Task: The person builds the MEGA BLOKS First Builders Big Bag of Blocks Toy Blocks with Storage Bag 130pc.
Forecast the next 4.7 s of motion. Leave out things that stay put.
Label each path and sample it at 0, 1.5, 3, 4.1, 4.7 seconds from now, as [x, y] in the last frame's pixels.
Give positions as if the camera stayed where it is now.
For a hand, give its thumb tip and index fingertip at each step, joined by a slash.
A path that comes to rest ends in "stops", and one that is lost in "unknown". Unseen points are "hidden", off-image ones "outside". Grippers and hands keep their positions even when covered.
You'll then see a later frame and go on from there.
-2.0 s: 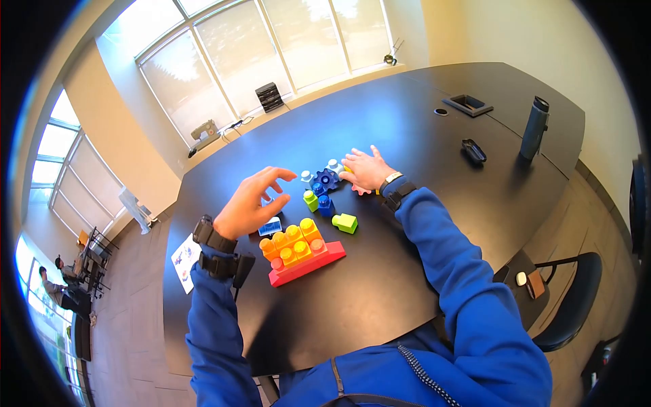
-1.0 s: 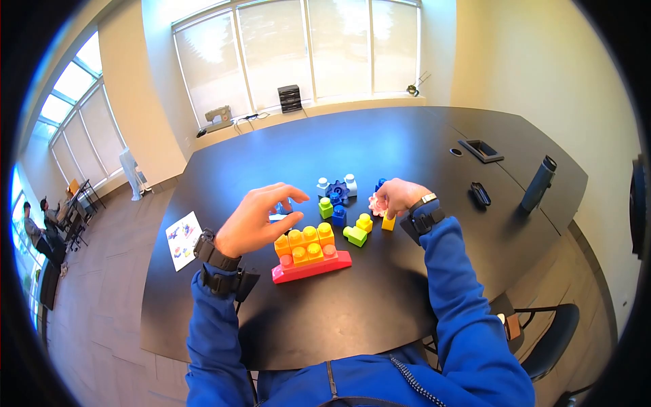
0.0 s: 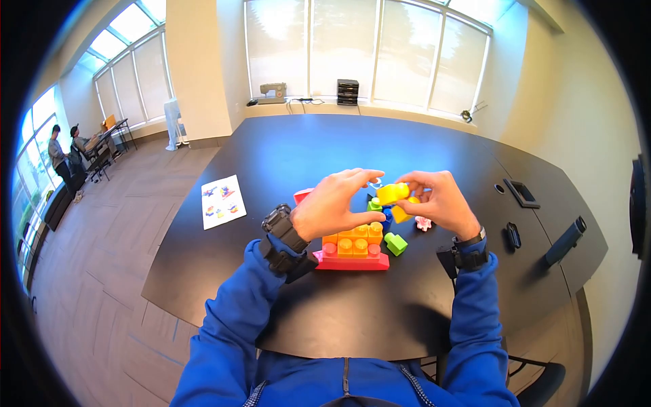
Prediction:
yellow single-stud block: [405, 211] [379, 218] [379, 224] stops
yellow single-stud block: [393, 193] [329, 221] stops
dark blue single-stud block: [388, 219] hidden hidden [346, 207] [346, 221]
dark blue single-stud block: hidden hidden [406, 197] [381, 193] [364, 214]
left hand: [383, 210]/[385, 177] [324, 234]/[320, 210] [340, 231]/[337, 197] [349, 215]/[347, 196] [346, 231]/[343, 211]
right hand: [400, 200]/[400, 183] [376, 214]/[373, 201] [400, 203]/[399, 189] [376, 201]/[381, 167] [359, 226]/[355, 196]

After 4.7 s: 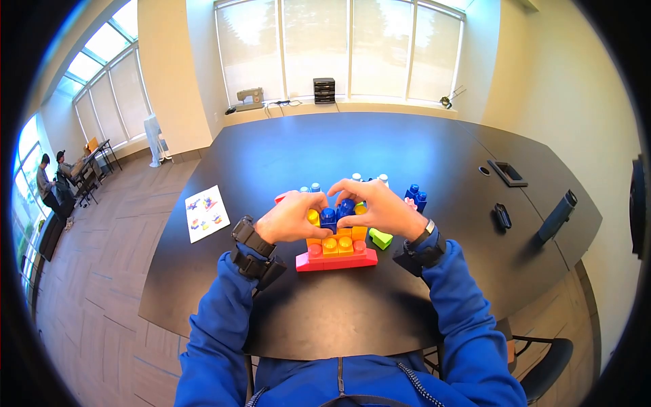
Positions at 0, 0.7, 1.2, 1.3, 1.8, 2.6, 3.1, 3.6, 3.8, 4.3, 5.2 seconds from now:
lime green single-stud block: [380, 238] [380, 238] [380, 238] [380, 238] [380, 238] [376, 233] [362, 190] [352, 200] [366, 187] [361, 181] [358, 203]
lime green single-stud block: [355, 201] [355, 201] [355, 201] [355, 201] [355, 201] [355, 201] [355, 201] [350, 204] [356, 192] [329, 185] [309, 209]
left hand: [327, 231]/[323, 210] [333, 232]/[332, 199] [294, 176]/[288, 163] [294, 179]/[288, 166] [295, 190]/[293, 179] [304, 219]/[308, 206] [298, 216]/[304, 202] [300, 213]/[305, 201] [299, 199]/[301, 187] [327, 198]/[332, 163] [311, 223]/[300, 202]
right hand: [339, 224]/[332, 194] [335, 207]/[339, 188] [416, 156]/[415, 148] [415, 169]/[416, 159] [417, 200]/[418, 184] [380, 242]/[370, 206] [356, 195]/[357, 179] [352, 206]/[345, 194] [363, 191]/[358, 179] [344, 191]/[338, 168] [352, 216]/[351, 195]

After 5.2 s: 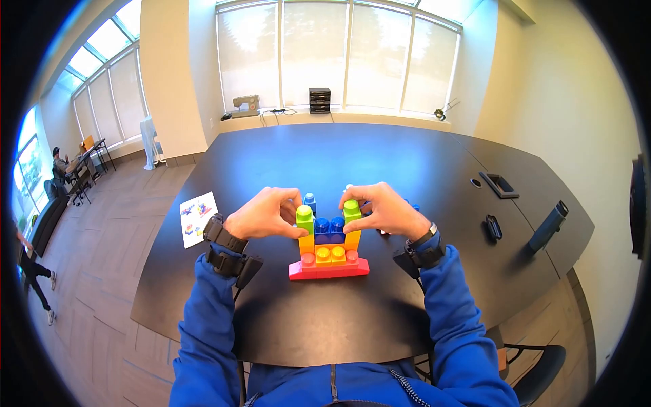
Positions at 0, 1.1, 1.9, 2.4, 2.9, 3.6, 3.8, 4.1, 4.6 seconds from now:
dark blue single-stud block: hidden [406, 199] [328, 196] [324, 210] [322, 218] stops
dark blue single-stud block: [415, 208] [413, 209] [354, 190] [348, 193] [341, 204] [337, 216] stops
left hand: [305, 232]/[295, 212] [301, 204]/[295, 185] [327, 208]/[329, 174] [322, 221]/[323, 192] [321, 230]/[316, 200] [323, 232]/[317, 202] [328, 239]/[321, 195] [303, 189]/[300, 159] [294, 225]/[296, 191]
right hand: [346, 227]/[345, 206] [405, 204]/[407, 192] [343, 202]/[351, 175] [339, 205]/[345, 173] [335, 216]/[335, 182] [326, 229]/[324, 202] [325, 215]/[323, 192] [384, 154]/[378, 141] [349, 203]/[343, 177]

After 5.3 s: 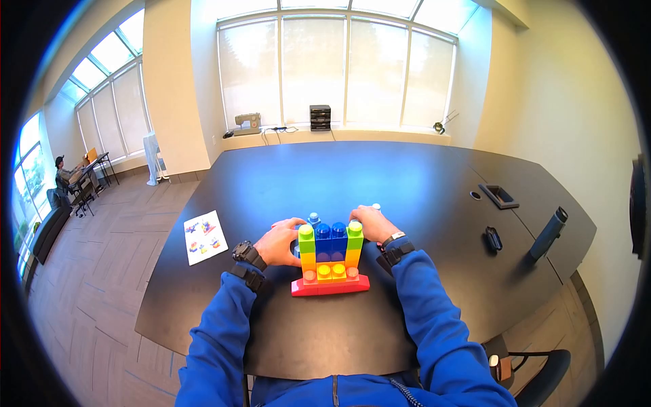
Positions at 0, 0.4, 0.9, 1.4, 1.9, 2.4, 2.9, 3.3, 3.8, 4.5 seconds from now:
block structure with red base: [331, 271] [331, 271] [331, 271] [331, 271] [331, 271] [331, 271] [305, 286] stops
medium blue single-stud block: [313, 219] [313, 219] [313, 219] [313, 219] [313, 219] [313, 219] [313, 219] [313, 219] [326, 228] [310, 216]
left hand: [305, 261]/[308, 233] [306, 260]/[314, 229] [306, 255]/[310, 237] [306, 256]/[315, 233] [296, 236]/[297, 222] [294, 250]/[299, 223] [293, 243]/[300, 228] [295, 235]/[297, 221] [283, 228]/[291, 208] [296, 244]/[290, 222]
right hand: [352, 227]/[352, 219] [347, 231]/[342, 217] [335, 195]/[328, 196] [327, 199]/[323, 198] [343, 219]/[336, 212] [363, 261]/[344, 255] [342, 245]/[326, 237] [326, 223]/[312, 207] [326, 231]/[320, 219] [317, 220]/[314, 199]

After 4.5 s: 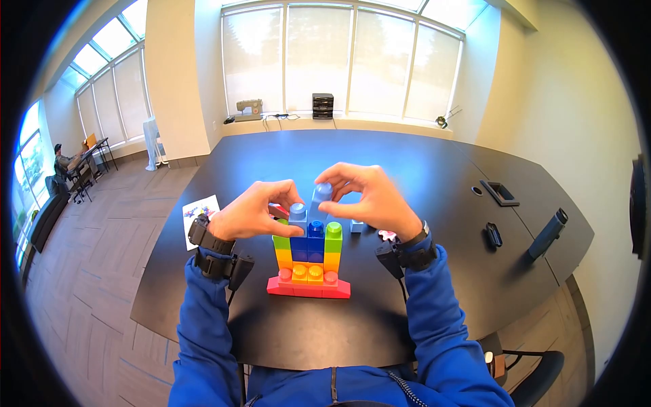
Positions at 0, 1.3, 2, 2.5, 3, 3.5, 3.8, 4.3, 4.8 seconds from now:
block structure with red base: [308, 273] [308, 273] [308, 273] [329, 235] [334, 227] stops
medium blue single-stud block: [298, 217] [339, 180] stops
medium blue single-stud block: [320, 198] [354, 182] stops
pale blue single-stud block: [357, 226] [357, 226] [357, 226] [363, 219] [373, 221] [375, 183] [375, 159] [375, 165] [380, 159]
left hand: [301, 229]/[295, 206] [308, 196]/[303, 163] [297, 243]/[299, 210] [310, 254]/[312, 223] [314, 245]/[302, 227] [312, 251]/[301, 234] [311, 253]/[301, 235] [319, 227]/[309, 197] [345, 189]/[338, 165]
right hand: [324, 204]/[322, 183] [341, 183]/[347, 157] [378, 199]/[366, 186] [363, 224]/[355, 211] [376, 221]/[367, 209] [376, 180]/[370, 167] [377, 156]/[378, 145] [371, 157]/[368, 149] [372, 156]/[368, 142]

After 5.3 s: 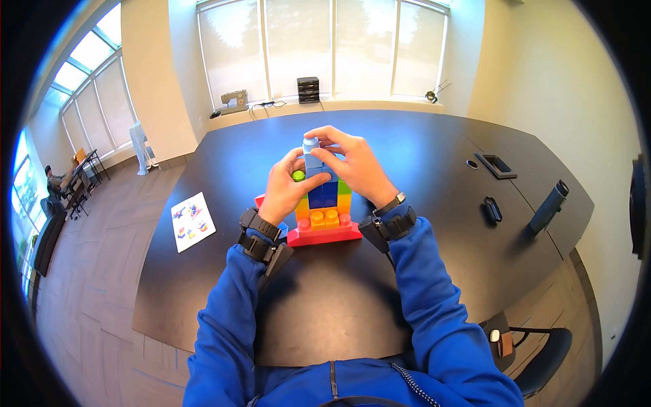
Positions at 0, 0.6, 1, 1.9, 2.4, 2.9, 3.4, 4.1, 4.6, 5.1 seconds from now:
pale blue single-stud block: [312, 153] [319, 132] [390, 176] hidden hidden [385, 181] [339, 120] [322, 137] stops
pale blue wide rounded block: [367, 181] [367, 181] [367, 181] [329, 140] [320, 155] stops
left hand: [328, 174]/[318, 149] [327, 174]/[316, 147] [327, 174]/[316, 147] [328, 174]/[316, 147] [327, 174]/[316, 147] [323, 169]/[321, 156] [325, 167]/[324, 159] [325, 169]/[324, 160] [282, 146]/[283, 137] [274, 236]/[273, 220]
right hand: [314, 147]/[309, 130] [325, 138]/[323, 115] [387, 177]/[385, 163] [338, 136]/[329, 115] [329, 147]/[318, 128] [380, 179]/[377, 174] [345, 117]/[350, 97] [329, 134]/[323, 114] [347, 119]/[344, 96] [361, 121]/[357, 104]

